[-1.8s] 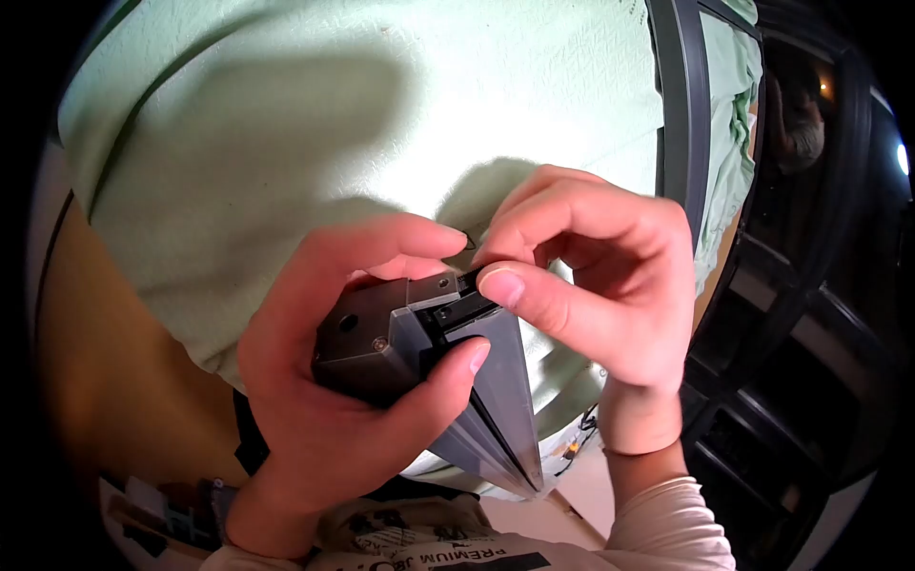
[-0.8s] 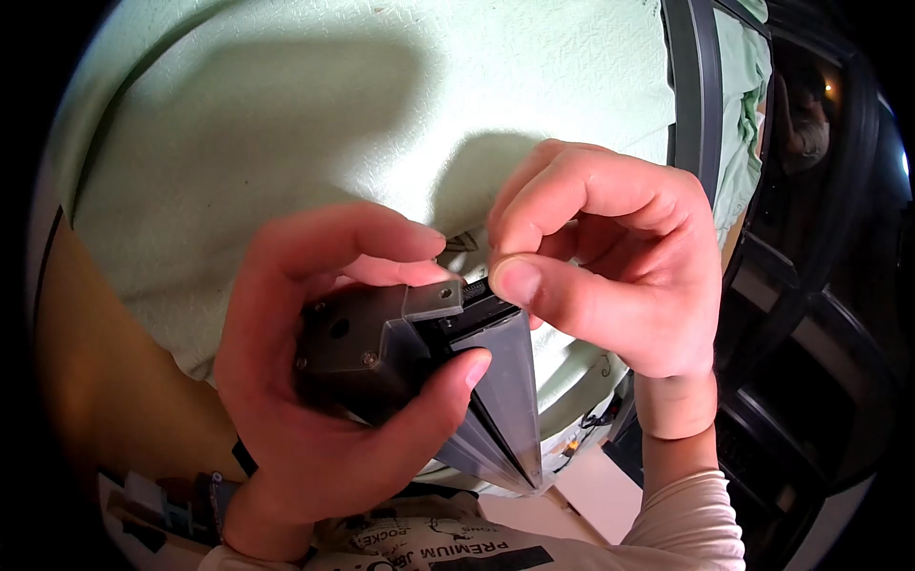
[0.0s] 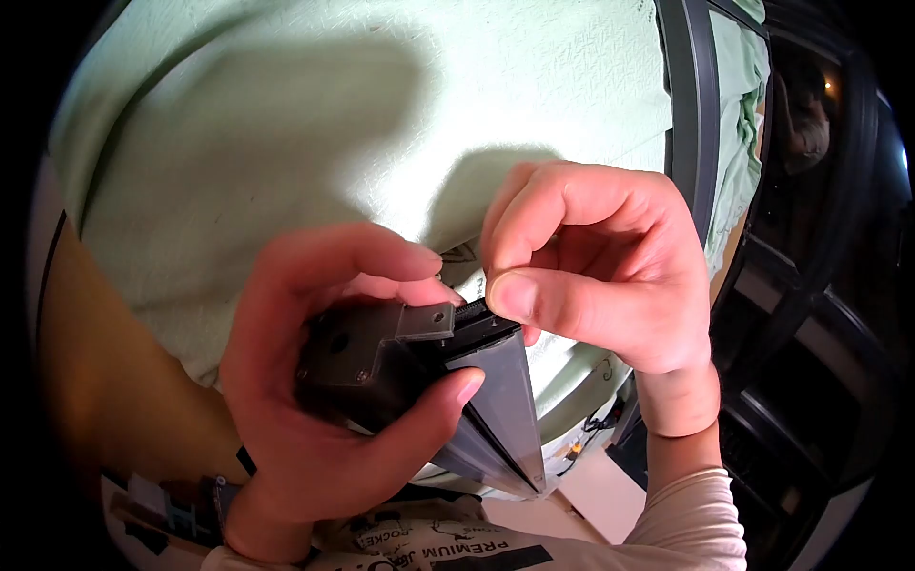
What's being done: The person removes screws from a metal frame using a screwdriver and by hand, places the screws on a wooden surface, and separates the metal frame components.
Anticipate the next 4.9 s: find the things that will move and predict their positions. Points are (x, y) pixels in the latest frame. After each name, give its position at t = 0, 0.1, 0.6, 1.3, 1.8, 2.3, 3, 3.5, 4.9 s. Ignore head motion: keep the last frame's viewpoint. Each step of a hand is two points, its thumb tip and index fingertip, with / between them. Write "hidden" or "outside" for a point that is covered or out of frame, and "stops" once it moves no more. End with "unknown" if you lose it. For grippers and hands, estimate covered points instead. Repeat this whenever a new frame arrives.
long dark gray metal frame rail: (469, 407) (465, 402) (463, 393) (478, 395) (497, 408) (475, 411) (475, 414) (463, 426) (470, 426)
small brass-toned screw: hidden hidden hidden hidden hidden (519, 329) (477, 307) hidden (444, 306)
left hand: (466, 395)/(385, 254) (468, 387)/(389, 251) (473, 377)/(419, 264) (468, 370)/(440, 285) (457, 348)/(418, 236) (456, 355)/(424, 241) (442, 385)/(398, 230) (436, 386)/(388, 224) (438, 385)/(383, 208)
right hand: (494, 302)/(506, 282) (494, 300)/(502, 282) (502, 283)/(508, 273) (676, 212)/(677, 210) (553, 251)/(562, 232) (545, 324)/(558, 302) (506, 317)/(510, 297) (469, 335)/(478, 307) (469, 334)/(488, 304)

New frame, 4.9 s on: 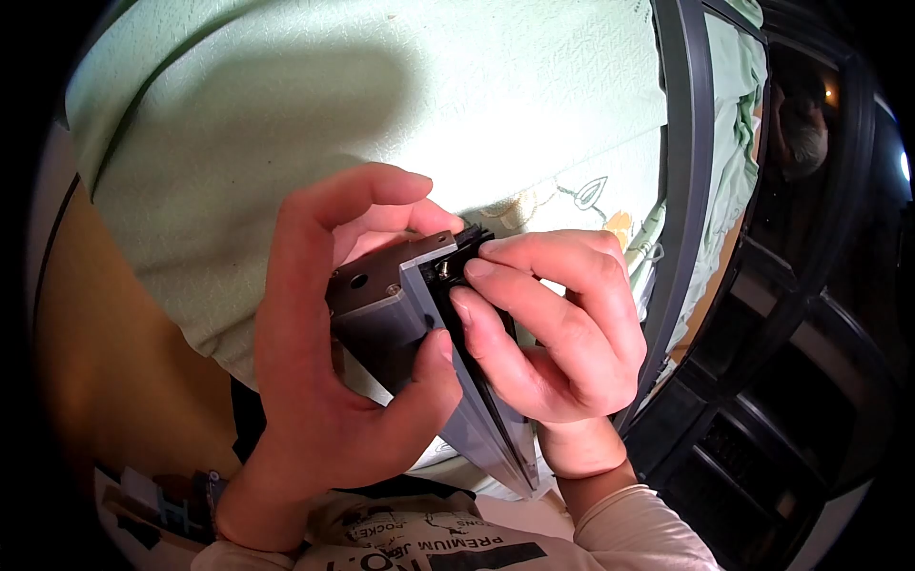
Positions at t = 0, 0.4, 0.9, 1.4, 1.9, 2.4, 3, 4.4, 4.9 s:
long dark gray metal frame rail: (466, 378) (486, 461) (486, 504) (435, 538) (383, 536) (350, 534) (389, 527) (509, 450) (472, 414)
small silver screw: hidden hidden hidden hidden hidden hidden hidden (713, 494) (466, 283)
left hand: (436, 342)/(394, 170) (439, 331)/(420, 193) (449, 341)/(408, 183) (443, 340)/(408, 188) (448, 347)/(420, 195) (435, 342)/(406, 191) (441, 346)/(408, 190) (433, 336)/(434, 198) (434, 333)/(424, 189)
right hand: (467, 300)/(485, 265) (462, 286)/(470, 252) (525, 200)/(563, 156) unknown

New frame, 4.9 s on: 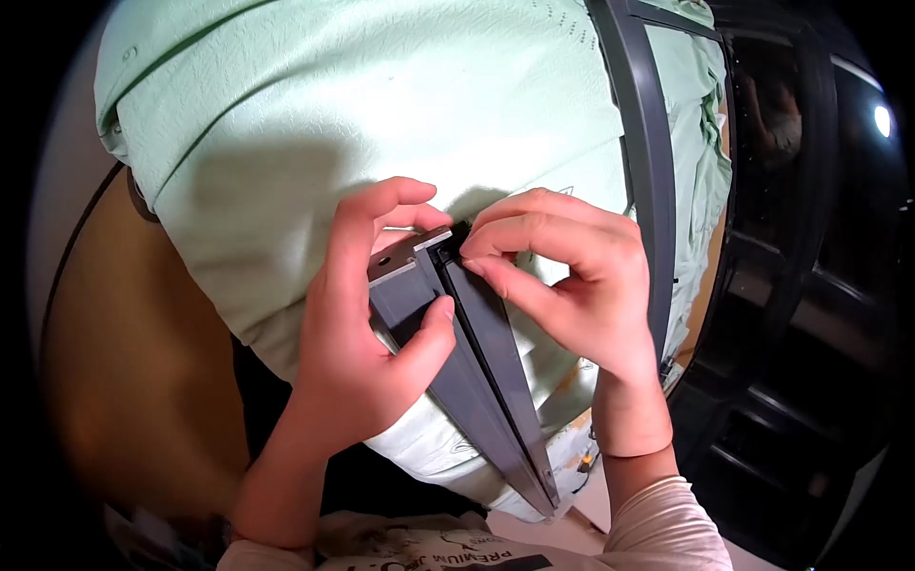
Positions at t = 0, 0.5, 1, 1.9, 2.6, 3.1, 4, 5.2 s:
long dark gray metal frame rail: (475, 365) (459, 353) (459, 351) (474, 355) (473, 448) (457, 431) (473, 419) (478, 350)
yellow and black screwdriver: hidden hidden hidden hidden (639, 477) (600, 469) (603, 524) (614, 316)
small silver screw: (460, 260) hidden hidden (444, 247) stops
left hand: (440, 306)/(426, 194) (428, 306)/(418, 186) (426, 313)/(415, 191) (428, 311)/(421, 186) (378, 220)/(372, 136) (390, 187)/(401, 136) (427, 167)/(430, 179) (452, 311)/(439, 230)
right hand: (487, 263)/(484, 246) (454, 262)/(455, 248) (451, 261)/(461, 230) (516, 228)/(513, 205) (588, 478)/(589, 478) (579, 469)/(590, 461) (554, 512)/(563, 500) (637, 414)/(751, 291)

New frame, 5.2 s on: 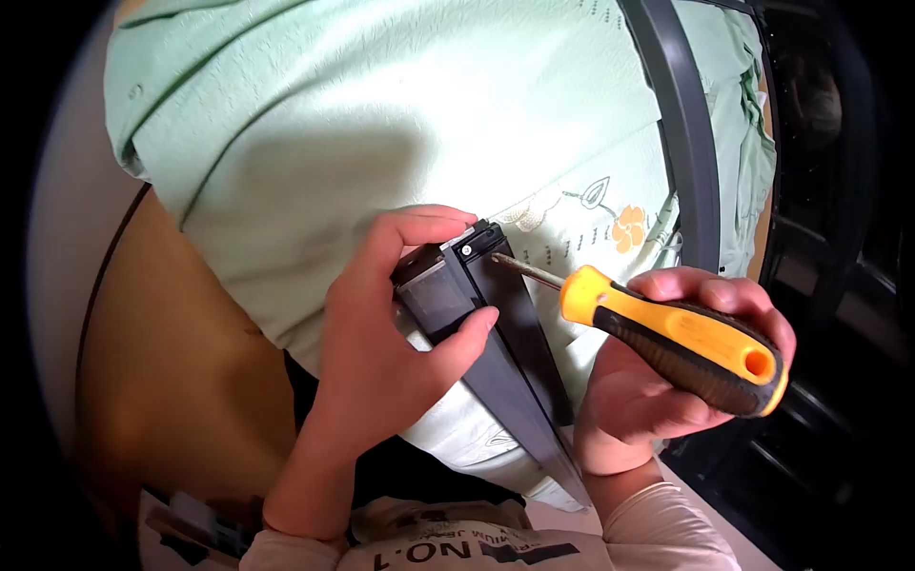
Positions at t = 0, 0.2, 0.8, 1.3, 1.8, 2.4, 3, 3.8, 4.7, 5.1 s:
yellow and black screwdriver: (643, 325) (639, 313) (638, 302) (632, 303) (592, 314) (628, 195) (642, 221) (695, 305) (686, 326) (709, 328)
small silver screw: (466, 250) (466, 250) (465, 250) (461, 249) (428, 221) (393, 190) (429, 221) (509, 291) (490, 257) (526, 306)
left hand: (476, 317)/(457, 236) (475, 315)/(460, 235) (470, 318)/(458, 235) (468, 316)/(456, 233) (464, 314)/(457, 232) (478, 297)/(461, 237) (383, 212)/(389, 185) (451, 289)/(499, 273) (464, 276)/(480, 235) (501, 321)/(521, 279)
right hand: (644, 446)/(788, 313) (630, 455)/(761, 294) (684, 419)/(763, 257) (661, 437)/(831, 249) (534, 400)/(700, 387) (706, 259)/(772, 145) (732, 276)/(778, 186) (811, 399)/(830, 282) (761, 451)/(855, 356) (800, 445)/(872, 322)

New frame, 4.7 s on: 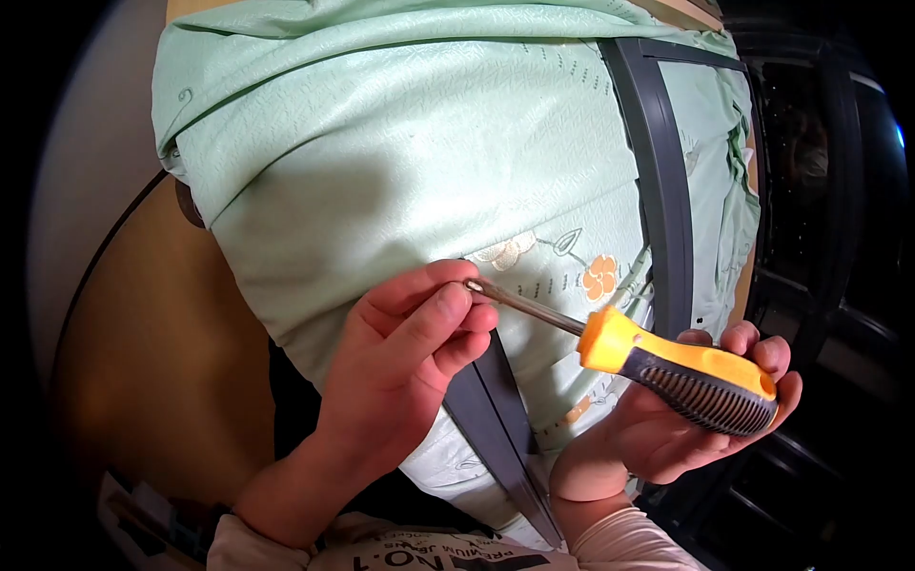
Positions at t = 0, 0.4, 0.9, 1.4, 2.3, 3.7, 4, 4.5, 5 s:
long dark gray metal frame rail: (486, 400) (486, 400) (486, 400) (478, 379) (499, 386) (482, 372) stops
yellow and black screwdriver: (636, 357) (662, 361) (667, 359) (669, 332) (644, 320) (584, 344) (579, 344) (573, 344) (560, 344)
small silver screw: (467, 284) (491, 323) (503, 323) (513, 323) (515, 314) (465, 291) (461, 289) (460, 288) (454, 287)
left hand: (446, 296)/(461, 266) (470, 331)/(488, 301) (481, 354)/(501, 317) (442, 341)/(406, 293) (450, 332)/(436, 275) (463, 328)/(458, 269) (466, 325)/(458, 269) stops
right hand: (694, 456)/(793, 374) (738, 454)/(815, 346) (751, 426)/(821, 317) (753, 391)/(793, 296) (722, 347)/(738, 286) (605, 448)/(761, 352) (607, 444)/(769, 351) (600, 434)/(784, 352) (568, 405)/(759, 409)

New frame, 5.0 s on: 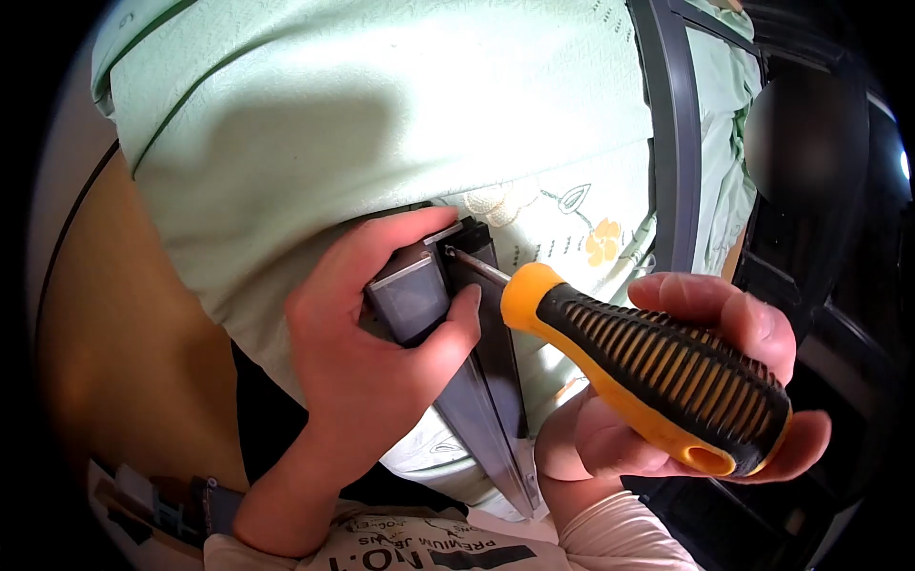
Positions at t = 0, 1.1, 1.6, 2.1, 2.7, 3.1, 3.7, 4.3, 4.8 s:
long dark gray metal frame rail: (478, 368) (479, 377) (477, 380) (478, 384) (481, 386) (484, 390) (480, 416) (494, 406) (484, 407)
yellow and black screwdriver: (612, 345) (619, 365) (616, 355) (616, 381) (629, 353) (633, 381) (591, 474) (686, 523) (713, 496)
small silver screw: (449, 250) (451, 260) (443, 263) (450, 272) (455, 270) (472, 291) hidden hidden hidden
left hand: (460, 298)/(444, 226) (464, 295)/(445, 227) (465, 298)/(442, 227) (465, 294)/(445, 221) (471, 297)/(448, 225) (462, 295)/(447, 223) (466, 308)/(439, 232) (477, 302)/(451, 223) (477, 286)/(440, 224)
right hand: (621, 435)/(844, 444) (623, 492)/(828, 449) (663, 448)/(873, 434) (625, 462)/(826, 475) (714, 420)/(866, 307) (620, 466)/(841, 308) (577, 552)/(775, 424) (670, 526)/(771, 467) (701, 512)/(751, 503)

